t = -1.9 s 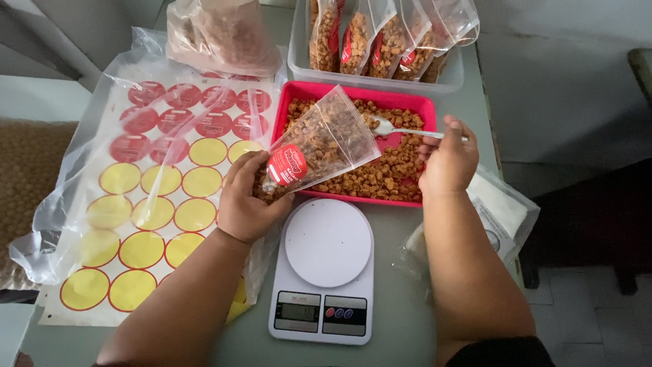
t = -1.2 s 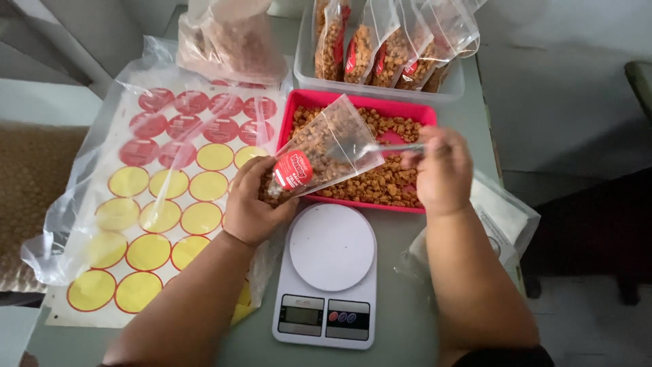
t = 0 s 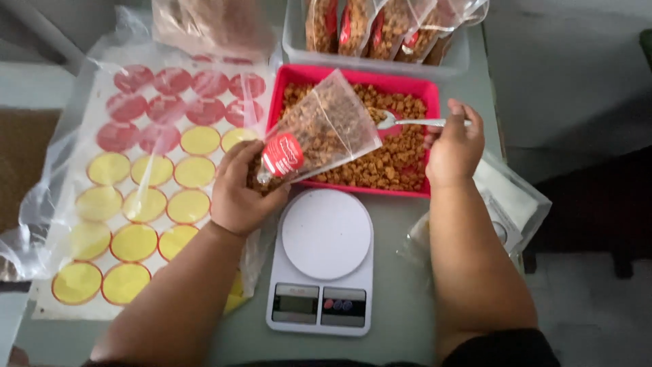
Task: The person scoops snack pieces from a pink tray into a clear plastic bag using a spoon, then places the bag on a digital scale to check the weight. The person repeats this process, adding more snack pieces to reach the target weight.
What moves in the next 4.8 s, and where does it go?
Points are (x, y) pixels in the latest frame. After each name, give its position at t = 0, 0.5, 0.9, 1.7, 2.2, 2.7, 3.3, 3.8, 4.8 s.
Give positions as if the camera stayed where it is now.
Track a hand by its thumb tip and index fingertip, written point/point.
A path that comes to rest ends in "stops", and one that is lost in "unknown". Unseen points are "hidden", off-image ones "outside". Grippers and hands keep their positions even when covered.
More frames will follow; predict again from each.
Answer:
metal spoon: (416, 121) (418, 120) (416, 118) (394, 127) (431, 112) (431, 116) (430, 116) (430, 116) (406, 120)
right hand: (461, 112)/(456, 106) (461, 111)/(455, 105) (468, 106)/(459, 101) (427, 114)/(423, 111) (488, 108)/(481, 103) (486, 108)/(479, 101) (481, 108)/(475, 99) (483, 109)/(474, 101) (436, 115)/(430, 105)

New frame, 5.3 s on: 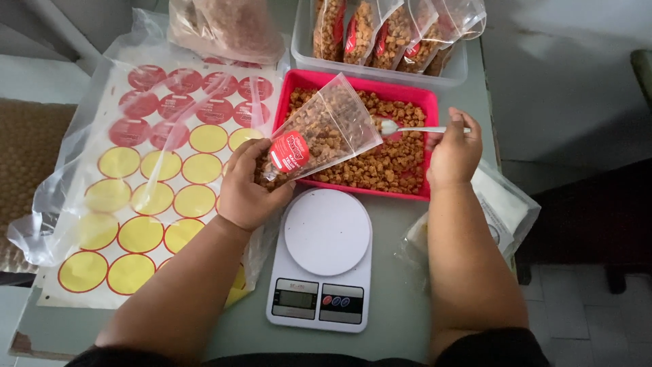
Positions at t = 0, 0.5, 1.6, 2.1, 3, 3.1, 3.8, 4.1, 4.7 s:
clear snack pouch with red label: (319, 133) (318, 130) (319, 133) (318, 132) (319, 132) (320, 133) (320, 134) (317, 130) (282, 141)
metal spoon: (418, 128) (421, 124) (398, 122) (392, 136) (422, 123) (427, 119) (378, 131) (427, 118) (381, 150)
left hand: (291, 183)/(266, 142) (293, 182)/(267, 140) (295, 183)/(269, 141) (293, 183)/(267, 142) (295, 182)/(268, 141) (296, 182)/(267, 141) (294, 183)/(268, 143) (289, 180)/(262, 140) (310, 218)/(298, 166)
right hand: (457, 119)/(453, 112) (465, 118)/(460, 112) (462, 120)/(456, 105) (415, 122)/(409, 116) (469, 117)/(461, 112) (477, 114)/(470, 109) (438, 130)/(419, 115) (468, 111)/(464, 102) (402, 150)/(418, 157)

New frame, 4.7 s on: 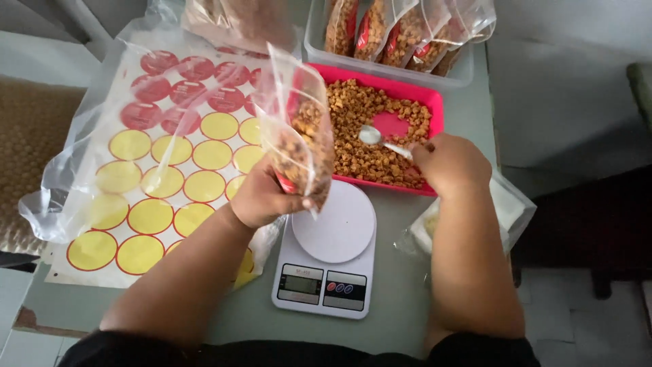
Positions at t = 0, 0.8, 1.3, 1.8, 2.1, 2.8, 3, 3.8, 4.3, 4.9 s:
clear snack pouch with red label: (297, 133) (362, 189) (366, 178) (330, 174) (336, 176) (335, 180) (331, 180) (359, 184) (361, 181) (332, 174)
metal spoon: (390, 146) (383, 159) (376, 171) stops
left hand: (320, 208)/(312, 157) (357, 266)/(340, 180) (348, 241)/(329, 178) (328, 221)/(316, 169) (323, 220)/(310, 170) (322, 221)/(311, 171) (321, 221)/(310, 171) (337, 237)/(326, 182) (335, 235)/(322, 180) (325, 204)/(312, 164)
right hand: (411, 146)/(425, 154) (374, 235)/(366, 217) (379, 217)/(374, 211) (351, 258)/(365, 211) (352, 293)/(366, 217) (347, 287)/(356, 220) (349, 281)/(359, 221) (367, 217)/(367, 211) (368, 219)/(367, 213) (358, 230)/(370, 203)

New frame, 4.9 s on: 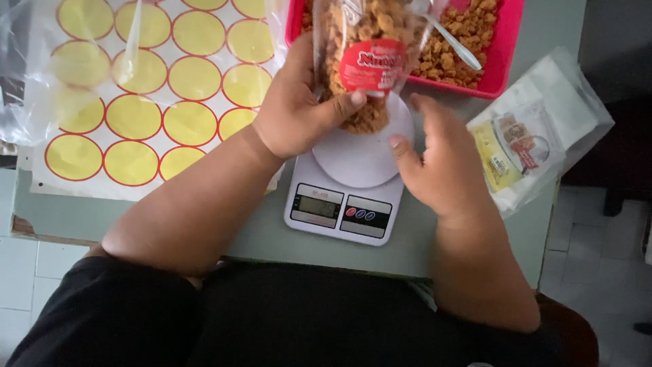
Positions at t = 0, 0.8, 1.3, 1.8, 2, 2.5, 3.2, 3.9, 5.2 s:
clear snack pouch with red label: (369, 53) (343, 49) (351, 54) (352, 58) (355, 61) (404, 70) (402, 85) (412, 84) (412, 84)
left hand: (358, 98)/(340, 36) (335, 97)/(312, 29) (342, 104)/(319, 31) (344, 106)/(320, 37) (347, 110)/(325, 41) (365, 147)/(355, 69) (367, 149)/(360, 75) (327, 168)/(321, 30) (339, 163)/(328, 30)
right hand: (393, 137)/(412, 100) (372, 222)/(367, 220) (387, 226)/(400, 238) (411, 201)/(406, 207) (442, 179)/(417, 173) (411, 134)/(415, 132) (407, 121)/(404, 118) (465, 172)/(512, 92) (443, 168)/(485, 90)

